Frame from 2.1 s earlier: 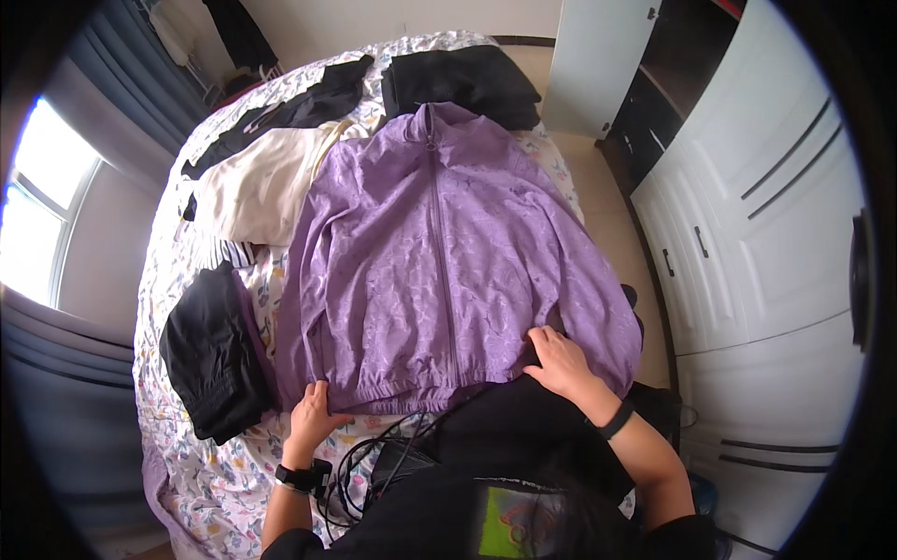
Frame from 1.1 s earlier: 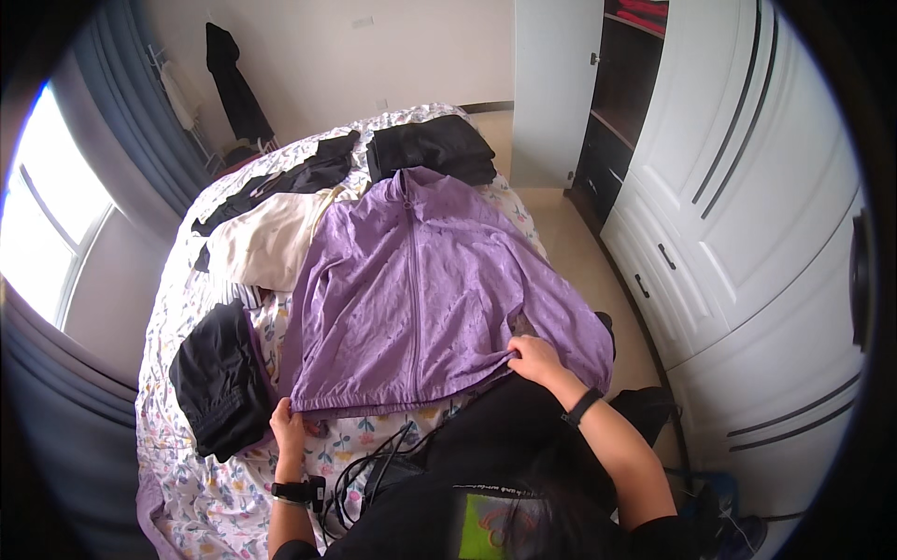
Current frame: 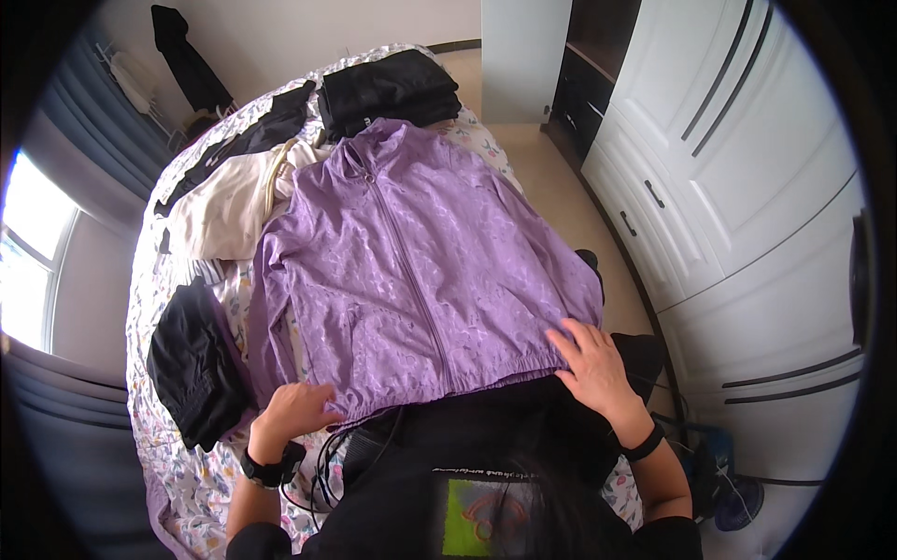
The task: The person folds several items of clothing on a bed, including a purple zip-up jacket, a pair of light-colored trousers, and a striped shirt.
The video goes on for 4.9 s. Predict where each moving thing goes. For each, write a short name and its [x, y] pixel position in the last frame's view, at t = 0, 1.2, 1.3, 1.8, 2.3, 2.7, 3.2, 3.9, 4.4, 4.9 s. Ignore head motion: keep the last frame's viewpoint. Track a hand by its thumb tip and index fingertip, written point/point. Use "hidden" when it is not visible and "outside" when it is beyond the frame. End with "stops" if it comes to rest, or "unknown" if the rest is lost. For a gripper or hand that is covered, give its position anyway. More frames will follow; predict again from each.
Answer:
purple zip-up jacket: [413, 273] [440, 257] [437, 260] [436, 255] [453, 248] [455, 257] [466, 220] [438, 98] outside [342, 131]
left hand: [343, 420]/[326, 402] [492, 381]/[492, 372] [493, 385]/[492, 378] [475, 297]/[477, 287] [416, 141]/[426, 134] [403, 144]/[400, 136] [311, 62]/[305, 70] [152, 33]/[152, 50] unknown
right hand: [564, 369]/[557, 330] [519, 409]/[511, 408] [518, 392]/[503, 393] [519, 371]/[506, 370] [508, 380]/[500, 369] [514, 373]/[508, 368] [650, 298]/[637, 292] [791, 133]/[770, 121] unknown

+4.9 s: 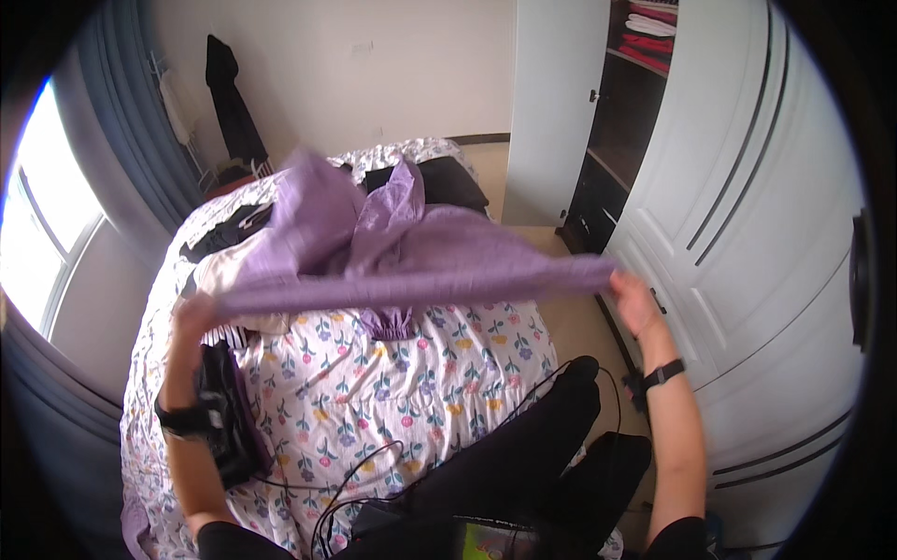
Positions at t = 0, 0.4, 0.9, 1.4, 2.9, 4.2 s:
purple zip-up jacket: [392, 255] [418, 340] [423, 342] [429, 346] [413, 341] [454, 331]
left hand: [210, 301]/[213, 306] [294, 410]/[295, 416] [311, 392]/[301, 393] [303, 399]/[297, 396] [273, 331]/[273, 332] [407, 238]/[408, 244]
right hand: [615, 273]/[602, 270] [565, 390]/[572, 393] [554, 374]/[560, 370] [556, 374]/[555, 361] [560, 399]/[557, 389] [549, 385]/[547, 378]

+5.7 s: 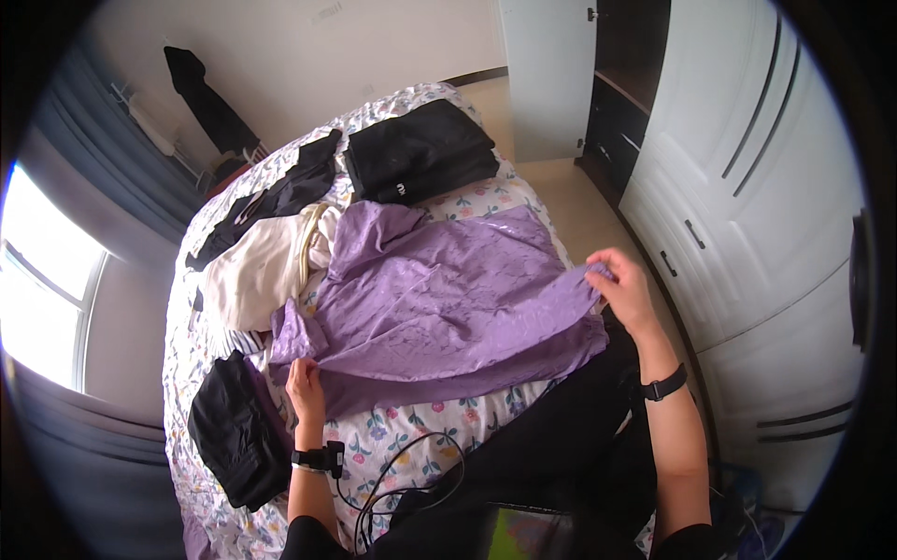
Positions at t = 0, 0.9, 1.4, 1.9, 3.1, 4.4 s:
left hand: [313, 371]/[312, 368] [308, 378]/[307, 377] [351, 383]/[356, 368] [331, 402]/[335, 400] [399, 324]/[399, 313] [300, 275]/[301, 275]
right hand: [590, 276]/[592, 264] [599, 307]/[598, 292] [588, 303]/[589, 288] [589, 303]/[588, 286] [547, 295]/[543, 280] [541, 217]/[544, 212]

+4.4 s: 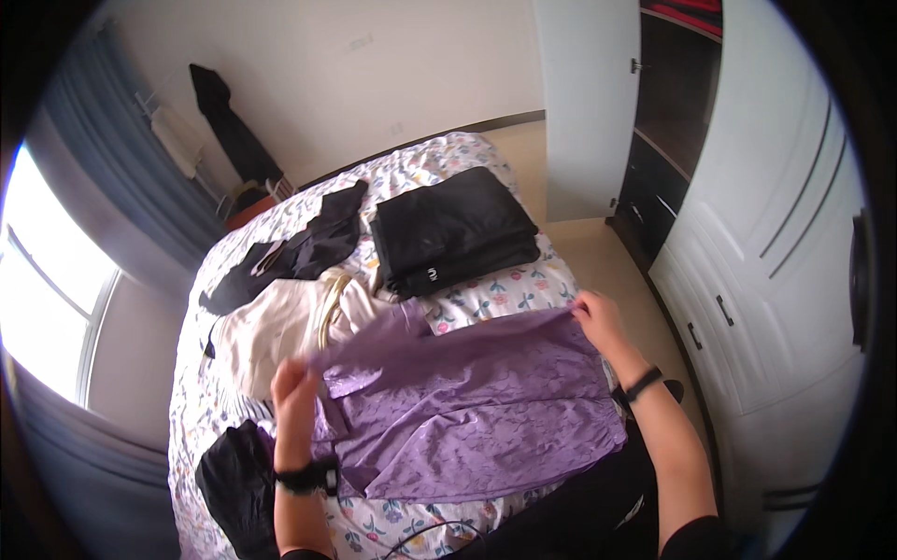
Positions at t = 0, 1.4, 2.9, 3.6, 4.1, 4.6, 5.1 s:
purple zip-up jacket: [462, 406] [469, 429] [432, 459] [445, 446] [444, 447] [455, 436] [454, 434]
left hand: [314, 371]/[316, 372] [379, 394]/[369, 402] outside [295, 415]/[291, 411] [334, 415]/[326, 416] [328, 404]/[338, 406] [326, 405]/[325, 399]
right hand: [575, 311]/[579, 306] [580, 429]/[575, 405] [577, 442]/[571, 410] [581, 444]/[574, 412] [581, 444]/[576, 411] [581, 436]/[576, 412] [577, 420]/[578, 421]

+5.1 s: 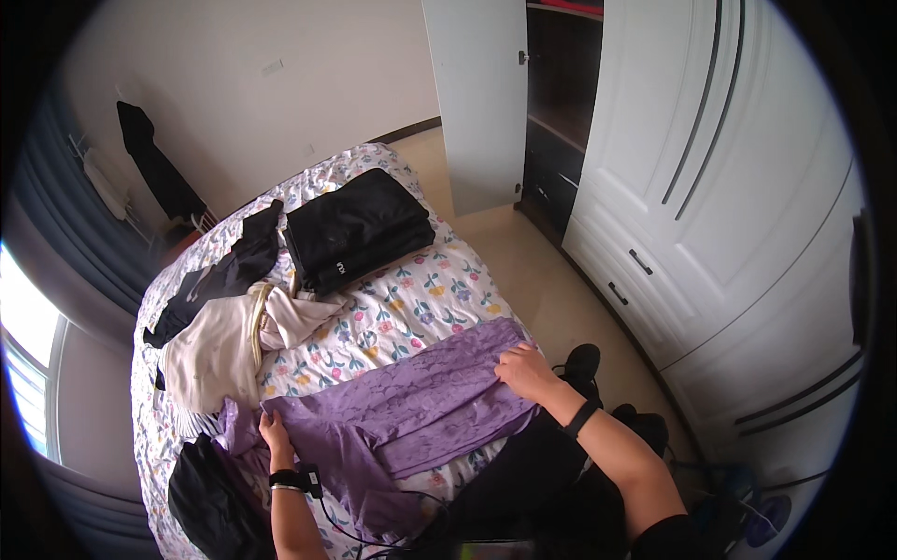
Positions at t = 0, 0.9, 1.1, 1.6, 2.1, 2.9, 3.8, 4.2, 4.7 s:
left hand: [274, 410]/[274, 405] [360, 424]/[346, 397] [336, 430]/[326, 402] [331, 479]/[333, 466] [314, 452]/[323, 446] [310, 436]/[306, 427] [339, 460]/[345, 456] [314, 422]/[313, 428] [285, 402]/[286, 403]
right hand: [504, 378]/[506, 379] [464, 389]/[455, 361] [442, 395]/[439, 390] [420, 527]/[392, 516] [381, 498]/[361, 490] [513, 327]/[500, 316] [511, 355]/[506, 327] [512, 359]/[511, 335] [503, 354]/[498, 320]

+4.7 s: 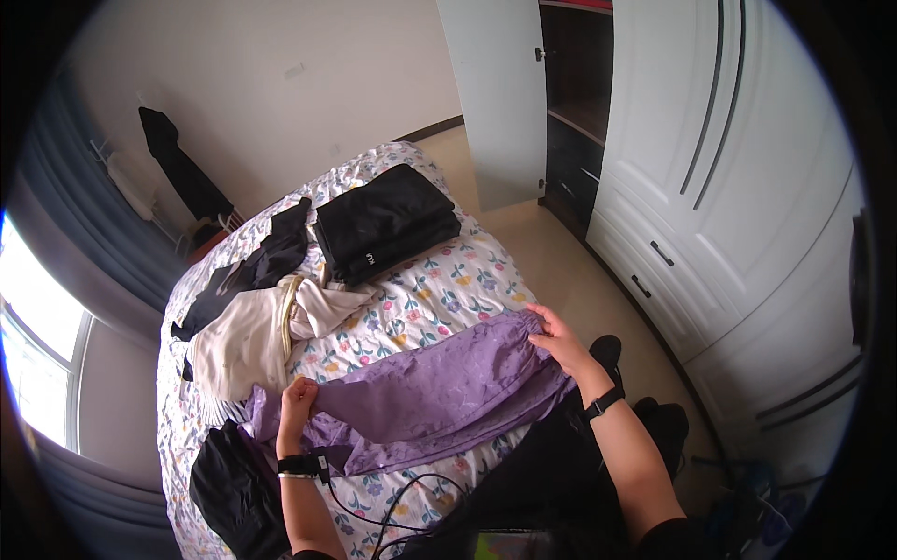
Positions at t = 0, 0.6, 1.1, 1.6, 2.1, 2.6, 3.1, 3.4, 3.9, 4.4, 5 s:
purple zip-up jacket: [413, 399] [430, 397] [436, 396] [436, 397] [436, 395] [467, 388] [461, 392] [470, 384] [464, 388] [420, 402] [421, 405]
right hand: [531, 340]/[527, 307] [511, 377]/[505, 349] [542, 331]/[549, 339] [527, 355]/[532, 340] [569, 338]/[561, 318] [616, 324]/[609, 304] [617, 326]/[611, 304] [609, 324]/[603, 301] [546, 332]/[538, 307] [401, 464]/[394, 434] [473, 387]/[465, 372]

